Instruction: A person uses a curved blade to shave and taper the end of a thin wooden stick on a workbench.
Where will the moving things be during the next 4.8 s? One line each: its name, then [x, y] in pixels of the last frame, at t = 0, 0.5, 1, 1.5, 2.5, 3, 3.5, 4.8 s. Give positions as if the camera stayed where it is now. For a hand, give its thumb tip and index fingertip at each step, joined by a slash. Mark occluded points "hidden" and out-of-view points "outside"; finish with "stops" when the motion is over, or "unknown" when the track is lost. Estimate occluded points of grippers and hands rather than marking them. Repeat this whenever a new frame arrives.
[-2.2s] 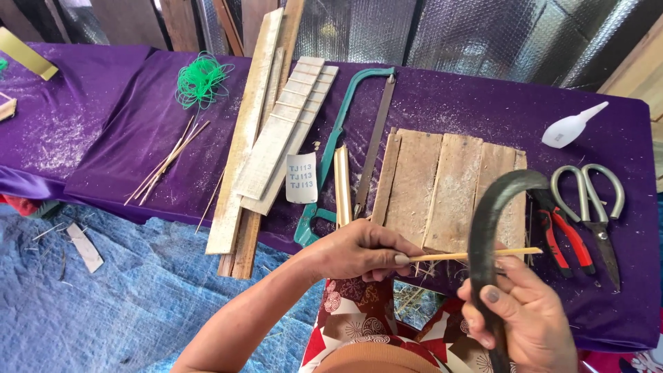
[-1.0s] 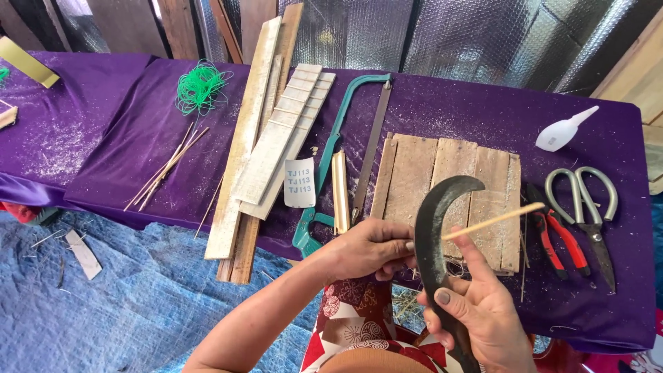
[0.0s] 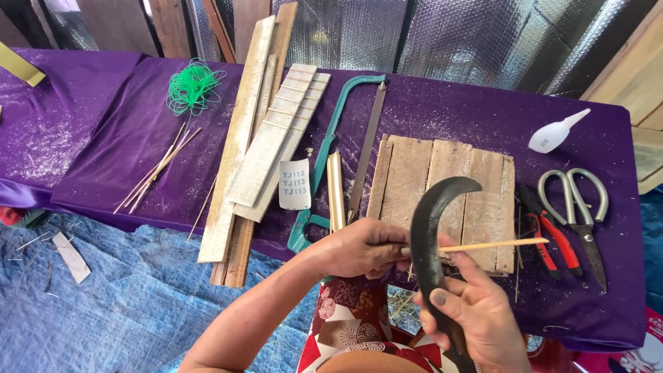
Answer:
curved sickle blade: [428, 264] [467, 257] [468, 254] [470, 255] [423, 258] [422, 258] [448, 255] [477, 248]
thin wooden stick: [471, 247] [454, 243] [447, 246] [438, 246] [465, 233] [463, 235] [455, 231] [437, 218]
left hand: [410, 252]/[419, 263] [412, 251]/[424, 253] [402, 244]/[410, 255] [392, 246]/[401, 255] [418, 231]/[441, 238] [417, 234]/[436, 243] [410, 236]/[431, 238] [400, 221]/[421, 229]
right hand: [431, 293]/[442, 236] [467, 284]/[482, 226] [468, 279]/[468, 239] [469, 276]/[471, 235] [428, 281]/[447, 223] [425, 281]/[443, 223] [448, 279]/[466, 219] [478, 263]/[487, 213]

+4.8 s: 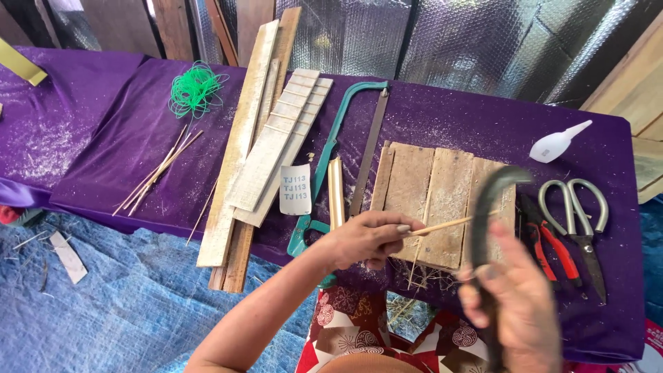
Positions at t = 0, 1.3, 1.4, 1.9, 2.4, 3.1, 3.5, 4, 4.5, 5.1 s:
curved sickle blade: [480, 257] [433, 259] [427, 258] [442, 259] [426, 259] [443, 258] [482, 256] [438, 260] [443, 258] [482, 260]
thin wooden stick: [440, 226] [458, 226] [462, 229] [456, 239] [451, 234] [455, 239] [426, 230] [445, 235] [423, 238] [438, 235]
left hand: [403, 228]/[424, 237] [416, 228]/[435, 241] [420, 228]/[434, 249] [413, 241]/[429, 248] [410, 236]/[427, 248] [405, 241]/[427, 239] [380, 231]/[405, 232] [398, 241]/[420, 238] [379, 243]/[403, 238] [400, 243]/[410, 251]
right hand: [481, 272]/[490, 222] [439, 284]/[458, 225] [434, 283]/[449, 227] [445, 287]/[445, 243] [434, 281]/[472, 218] [447, 279]/[453, 233] [478, 276]/[499, 219] [446, 283]/[506, 220] [450, 282]/[482, 224] [489, 292]/[479, 239]

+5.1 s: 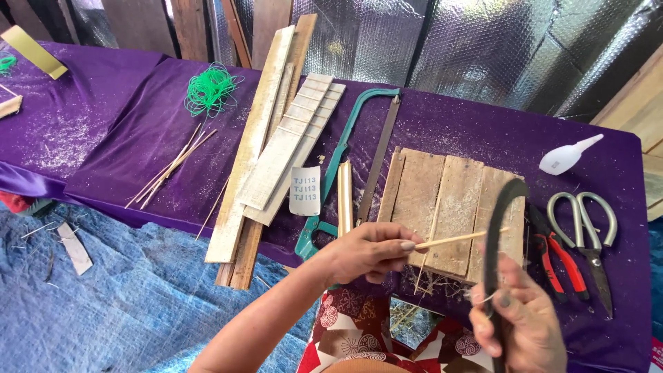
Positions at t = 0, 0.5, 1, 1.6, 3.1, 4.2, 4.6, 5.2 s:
curved sickle blade: [490, 267] [436, 276] [431, 276] [520, 267] [483, 266] [442, 269] [492, 262] [506, 262]
thin wooden stick: [448, 240] [482, 253] [478, 252] [435, 245] [451, 248] [470, 243] [443, 247] [437, 243]
left hand: [408, 247]/[418, 255] [434, 252]/[457, 259] [431, 249]/[457, 253] [385, 244]/[405, 252] [404, 245]/[425, 253] [422, 242]/[436, 255] [402, 245]/[424, 249] [395, 242]/[417, 246]
right hand: [497, 299]/[487, 247] [444, 301]/[463, 242] [438, 301]/[456, 244] [520, 290]/[527, 239] [481, 292]/[486, 252] [445, 289]/[460, 235] [493, 283]/[502, 244] [506, 282]/[510, 239]

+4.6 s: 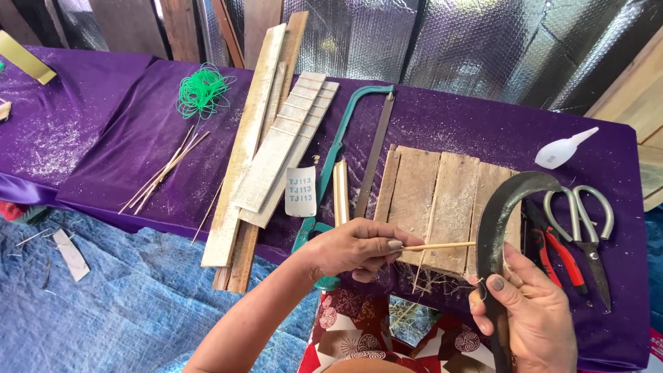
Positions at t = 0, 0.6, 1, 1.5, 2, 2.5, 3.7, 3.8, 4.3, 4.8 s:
curved sickle blade: [489, 259] [502, 259] [426, 266] [427, 266] [434, 266] [502, 258] [469, 262] [481, 260] [479, 260] [496, 262]
thin wooden stick: [439, 246] [433, 242] [476, 241] [472, 244] [462, 239] [431, 247] [435, 240] [430, 245] [428, 243] [444, 230]
left hand: [399, 244]/[420, 247] [391, 241]/[414, 245] [428, 237]/[452, 243] [425, 239]/[446, 247] [416, 240]/[424, 256] [390, 247]/[413, 250] [393, 237]/[415, 240] [389, 239]/[411, 241] [386, 242]/[409, 236] [399, 238]/[421, 227]
right hand: [490, 280]/[498, 241] [503, 279]/[506, 235] [432, 288]/[446, 232] [431, 288]/[447, 232] [438, 289]/[450, 234] [497, 279]/[505, 235] [471, 285]/[500, 230] [481, 284]/[495, 237] [480, 282]/[494, 235] [503, 280]/[491, 229]

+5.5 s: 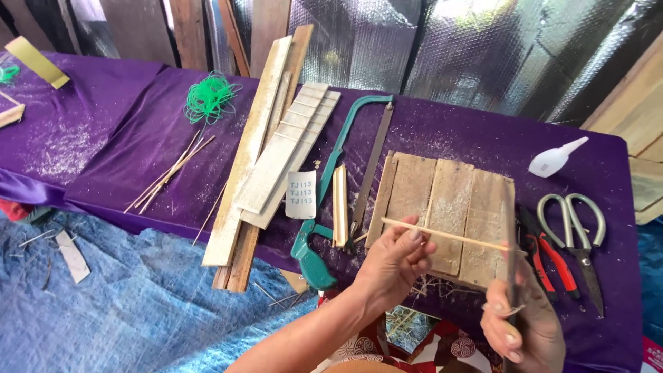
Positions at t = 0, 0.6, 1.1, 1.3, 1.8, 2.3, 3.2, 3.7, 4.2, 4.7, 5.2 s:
curved sickle blade: [512, 278] [493, 281] [434, 285] [443, 286] [454, 285] [436, 284] [436, 279] [477, 279] [482, 280] [428, 282] [448, 281]
thin wooden stick: [448, 235] [457, 218] [473, 258] [470, 262] [465, 268] [466, 260] [459, 256] [446, 263] [441, 267] [464, 256] [461, 262]
left hand: [420, 233]/[418, 218] [433, 245]/[449, 245] [433, 259]/[453, 270] [430, 268]/[438, 280] [422, 272]/[438, 272] [427, 263]/[435, 278] [421, 259]/[435, 269] [405, 266]/[427, 265] [400, 266]/[422, 269] [428, 252]/[451, 257] [423, 262]/[441, 269]
right hand: [521, 297]/[512, 263] [497, 307]/[486, 254] [438, 311]/[460, 253] [444, 314]/[458, 259] [454, 313]/[457, 267] [437, 308]/[450, 255] [443, 300]/[520, 249] [479, 301]/[499, 256] [485, 302]/[496, 263] [432, 307]/[457, 253] [452, 304]/[522, 248]

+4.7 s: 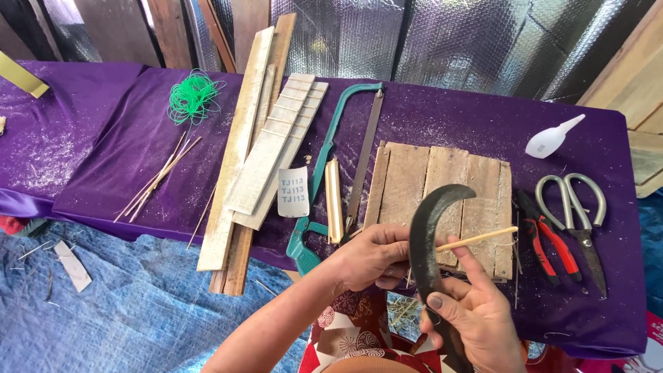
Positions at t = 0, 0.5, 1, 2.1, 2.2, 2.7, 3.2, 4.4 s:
curved sickle blade: [425, 271] [444, 269] [475, 266] [472, 264] [478, 263] [501, 263] [416, 274] [449, 269]
thin wooden stick: [459, 243] [457, 249] [438, 257] [431, 252] [434, 255] [428, 240] [461, 246] [448, 252]
left hand: [422, 242]/[447, 245] [418, 252]/[437, 257] [400, 259]/[423, 260] [392, 255]/[414, 253] [394, 257]/[417, 257] [396, 242]/[412, 246] [421, 238]/[439, 247] [409, 257]/[428, 256]
right hand: [429, 296]/[453, 240] [449, 293]/[518, 231] [474, 289]/[494, 239] [471, 289]/[488, 236] [477, 285]/[492, 241] [504, 279]/[514, 233] [428, 302]/[492, 237] [456, 294]/[505, 235]

